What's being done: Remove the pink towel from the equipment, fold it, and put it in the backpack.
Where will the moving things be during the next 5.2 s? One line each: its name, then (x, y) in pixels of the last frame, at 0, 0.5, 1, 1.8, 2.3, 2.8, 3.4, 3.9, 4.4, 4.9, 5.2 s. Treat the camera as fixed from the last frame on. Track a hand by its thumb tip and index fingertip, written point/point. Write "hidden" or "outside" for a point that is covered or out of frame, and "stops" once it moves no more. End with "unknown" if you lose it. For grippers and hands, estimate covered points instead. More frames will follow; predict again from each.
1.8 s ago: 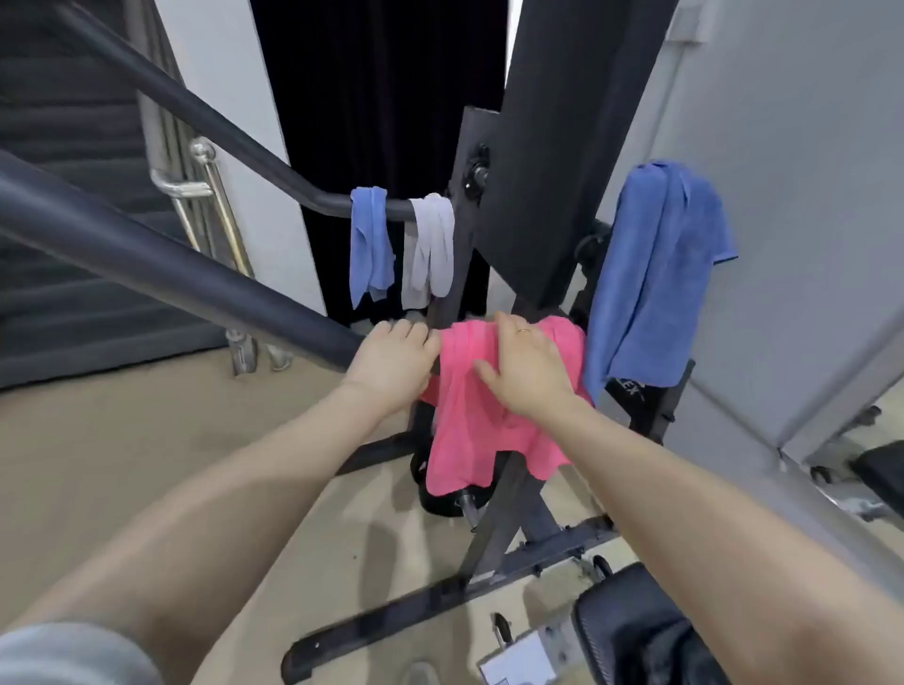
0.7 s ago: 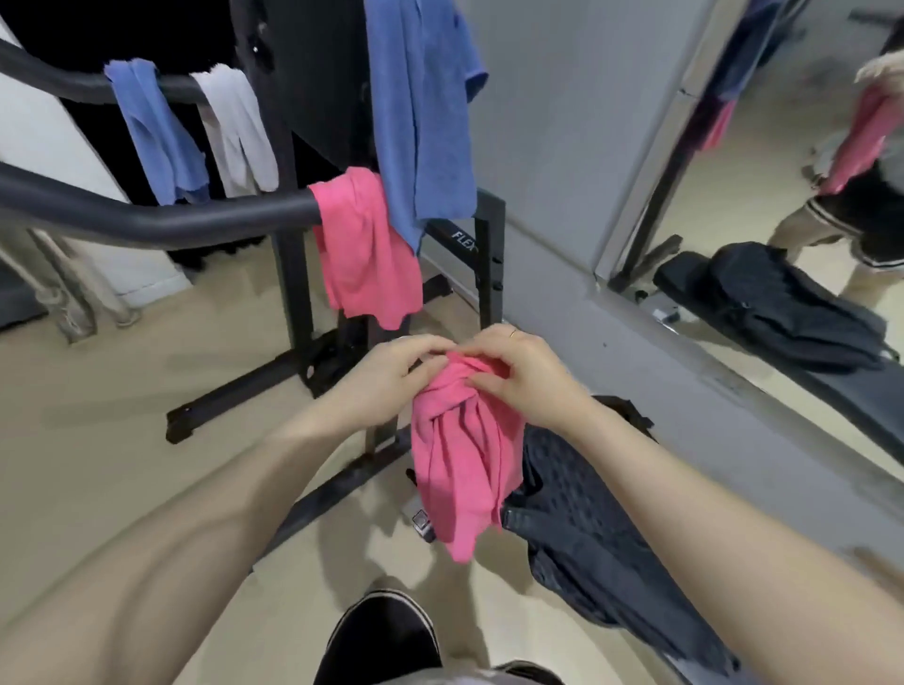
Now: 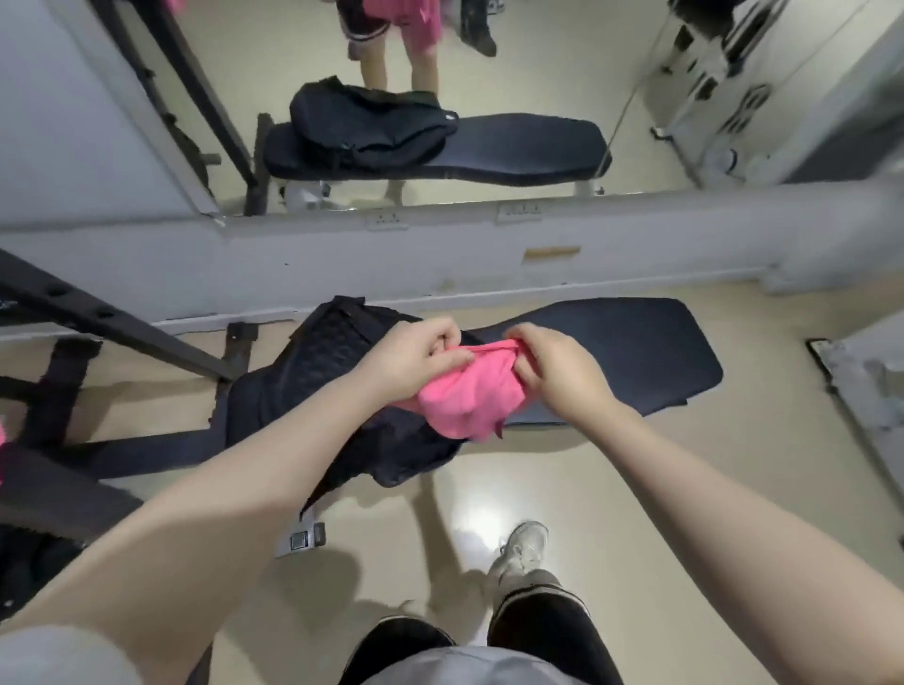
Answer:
pink towel: (470, 393) (638, 345) (671, 347) (600, 342) (584, 350) (604, 344) (606, 351) (591, 363) (582, 349) (581, 341) (555, 333)
left hand: (471, 356)/(449, 356) (606, 311)/(597, 315) (618, 355)/(611, 353) (551, 312)/(544, 311) (652, 368)/(628, 359) (661, 386)/(627, 352) (557, 369)/(534, 361) (517, 377)/(495, 369) (516, 362)/(509, 367) (512, 358)/(516, 364) (485, 349)/(484, 352)
right hand: (514, 352)/(502, 336) (729, 289)/(714, 290) (707, 331)/(713, 328) (627, 301)/(628, 299) (659, 370)/(659, 353) (696, 306)/(689, 310) (571, 327)/(561, 326) (516, 326)/(519, 325) (501, 302)/(496, 305) (503, 289)/(499, 293) (499, 279)/(491, 279)

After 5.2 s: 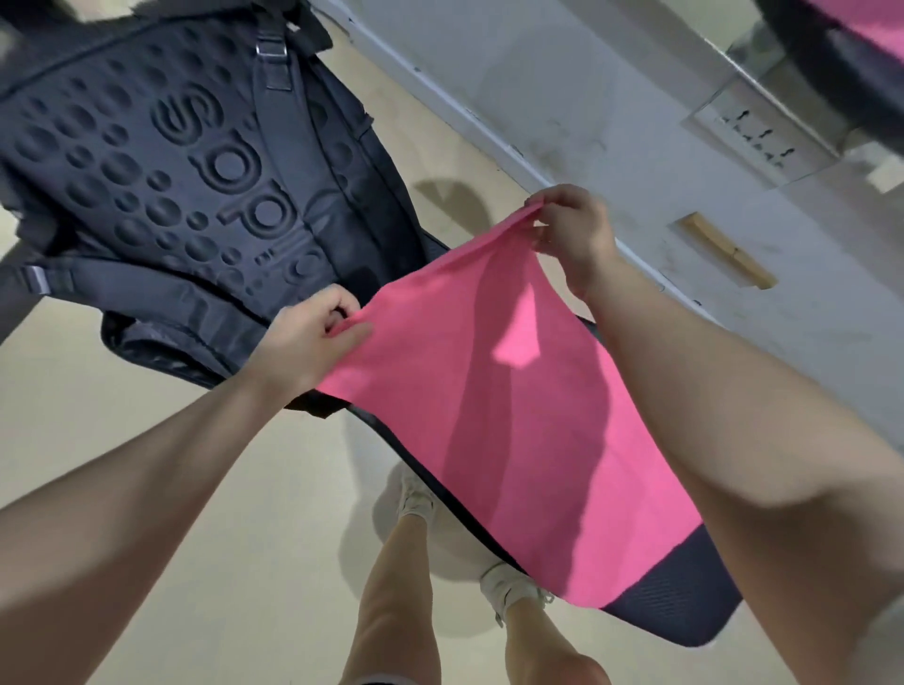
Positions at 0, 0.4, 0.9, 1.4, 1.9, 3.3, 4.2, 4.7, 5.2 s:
pink towel: (508, 410) (566, 461) (592, 476) (578, 467) (583, 480) (608, 455) (616, 470) (599, 490) (592, 473)
left hand: (369, 322)/(359, 326) (501, 444)/(500, 431) (613, 591)/(604, 596) (601, 590)/(592, 590) (632, 439)/(626, 417) (510, 450)/(492, 428) (505, 482)/(503, 491) (479, 491)/(475, 449) (496, 517)/(511, 464)
right hand: (544, 226)/(526, 215) (614, 356)/(628, 352) (706, 490)/(710, 480) (700, 483)/(699, 484) (691, 473)/(694, 474) (652, 564)/(664, 568) (634, 566)/(648, 586) (653, 591)/(676, 584) (556, 586)/(594, 543)

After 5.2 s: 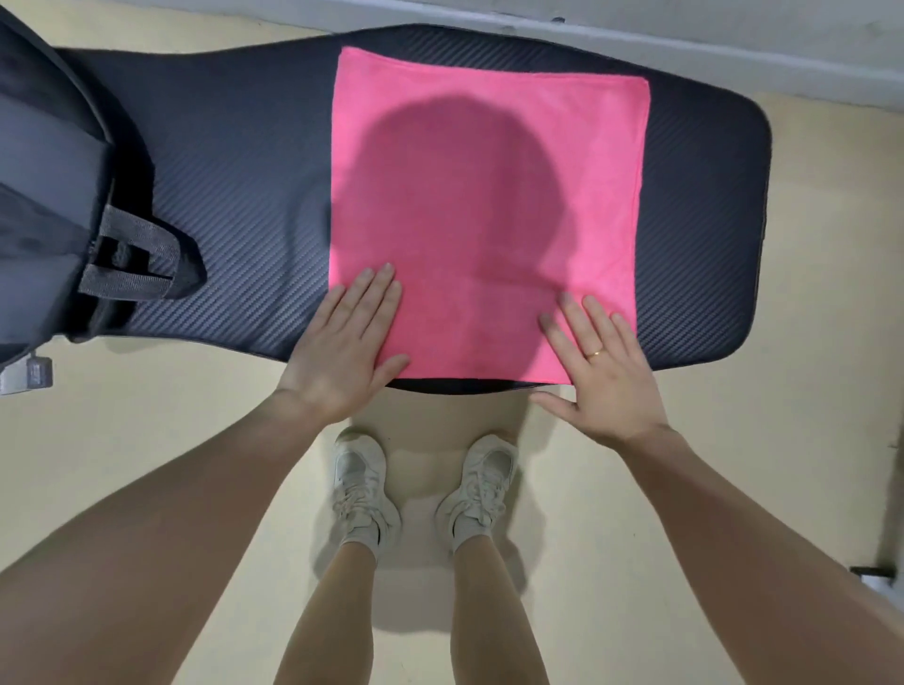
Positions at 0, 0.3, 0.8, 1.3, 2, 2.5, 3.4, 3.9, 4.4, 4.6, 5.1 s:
pink towel: (484, 222) (486, 224) (504, 286) (527, 214) (509, 185) (500, 166) (520, 191) (519, 191) (452, 160) (442, 166) (436, 172)
left hand: (405, 349)/(385, 277) (341, 363)/(370, 319) (342, 408)/(337, 406) (345, 221)/(342, 226) (372, 111)/(366, 133) (362, 138)/(359, 93) (504, 234)/(450, 146) (584, 253)/(594, 189) (483, 207)/(480, 202) (457, 193)/(456, 166) (391, 213)/(362, 220)
right hand: (531, 386)/(547, 310) (613, 368)/(594, 340) (623, 414)/(620, 412) (662, 243)/(657, 271) (628, 195)/(633, 187) (620, 178)/(641, 152) (636, 248)/(676, 208) (603, 252)/(624, 240) (517, 233)/(507, 176) (468, 252)/(481, 195) (449, 264)/(480, 162)

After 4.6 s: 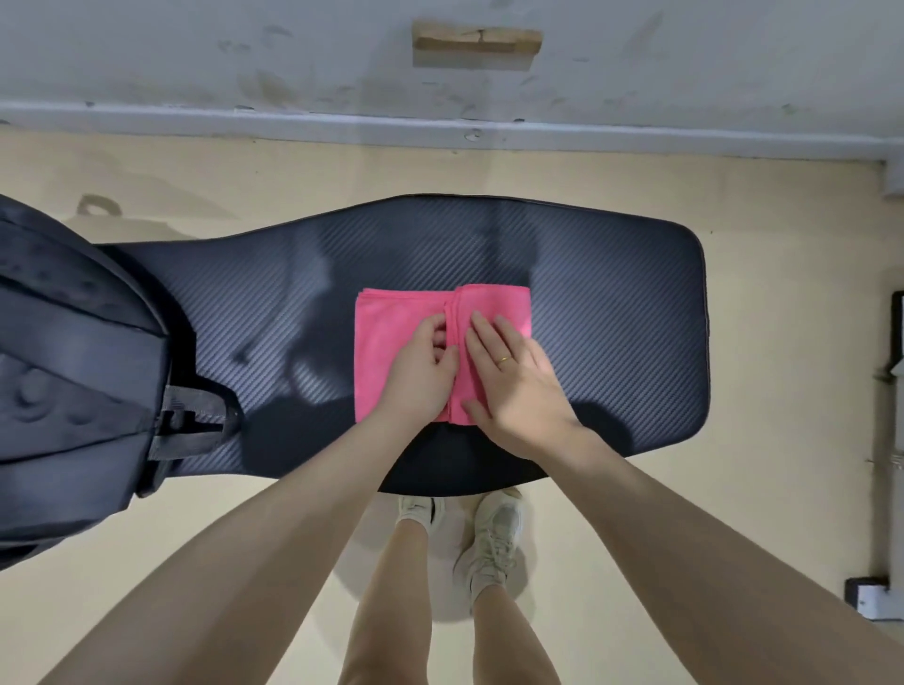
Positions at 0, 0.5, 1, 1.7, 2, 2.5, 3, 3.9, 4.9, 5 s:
pink towel: (442, 353) (447, 354) (489, 348) (485, 348) (477, 379) (463, 353) stops
black backpack: (78, 374) (78, 374) (78, 374) (78, 374) (78, 374) (78, 374) outside outside (75, 375) (82, 375)
left hand: (452, 341)/(449, 312) (399, 357)/(373, 358) (504, 367)/(489, 316) (518, 465)/(523, 387) (444, 445)/(446, 379) (47, 509)/(29, 465) (147, 480)/(65, 409) outside outside outside
right hand: (467, 393)/(472, 335) (451, 396)/(468, 310) (500, 361)/(499, 303) (525, 343)/(498, 290) (468, 375)/(463, 333) (77, 447)/(82, 400) (114, 361)/(161, 332) outside outside outside

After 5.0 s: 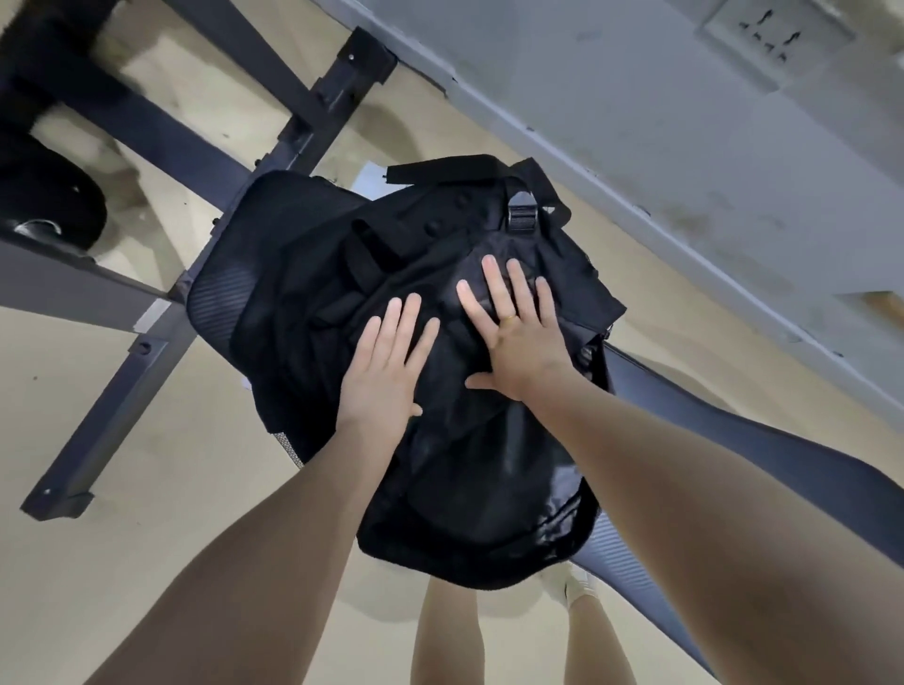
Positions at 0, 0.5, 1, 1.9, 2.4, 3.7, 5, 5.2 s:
pink towel: outside outside outside outside (774, 546) (505, 426) (532, 407) (532, 407)
black backpack: (438, 367) (381, 323) (381, 323) (381, 323) (361, 309) (433, 351) stops
left hand: (429, 397)/(433, 310) (633, 557)/(645, 500) (777, 628)/(794, 587) outside (598, 483)/(585, 434) (492, 393)/(505, 356) (553, 502)/(545, 447) (575, 639)/(559, 557)
right hand: (460, 374)/(461, 274) (732, 569)/(724, 506) outside/(840, 632) outside (780, 552)/(782, 492) (525, 400)/(554, 355) (683, 510)/(658, 447) outside/(742, 618)

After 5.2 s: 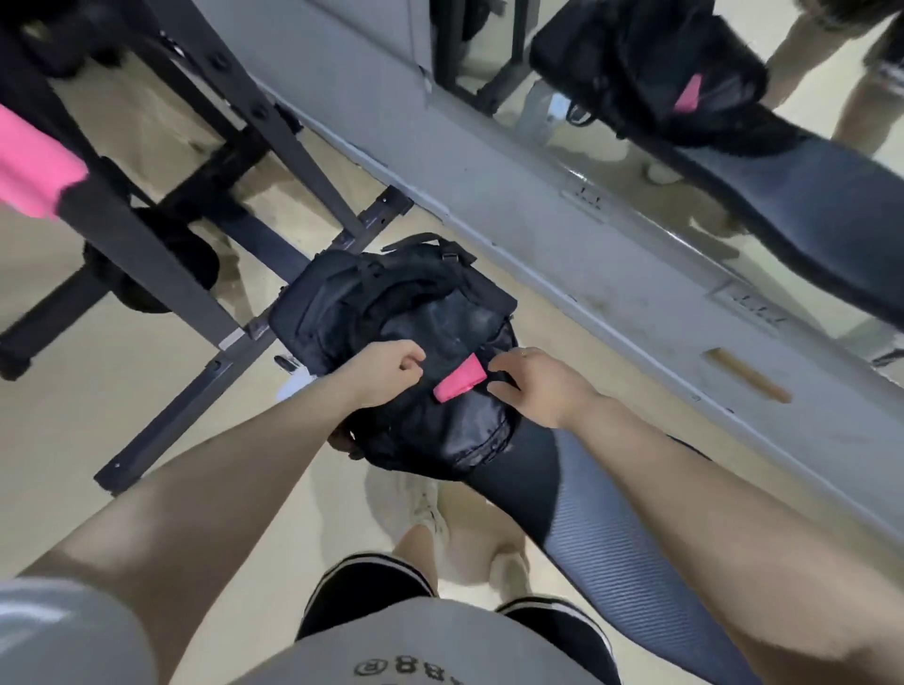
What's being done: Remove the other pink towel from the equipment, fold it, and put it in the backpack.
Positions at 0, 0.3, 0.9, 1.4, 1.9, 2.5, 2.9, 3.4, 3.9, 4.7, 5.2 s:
pink towel: (34, 162) (34, 162) (34, 162) (34, 162) outside outside outside (183, 480) (545, 521) (592, 537) (603, 541)
left hand: (419, 369)/(423, 359) (353, 463)/(365, 429) outside outside outside outside outside outside (520, 544)/(499, 561) (613, 478)/(616, 486) (557, 431)/(571, 425)
right hand: (492, 379)/(481, 371) (478, 457)/(482, 456) outside outside outside outside outside (31, 488)/(38, 465) (680, 664)/(673, 635) (728, 557)/(724, 565) (613, 473)/(615, 452)

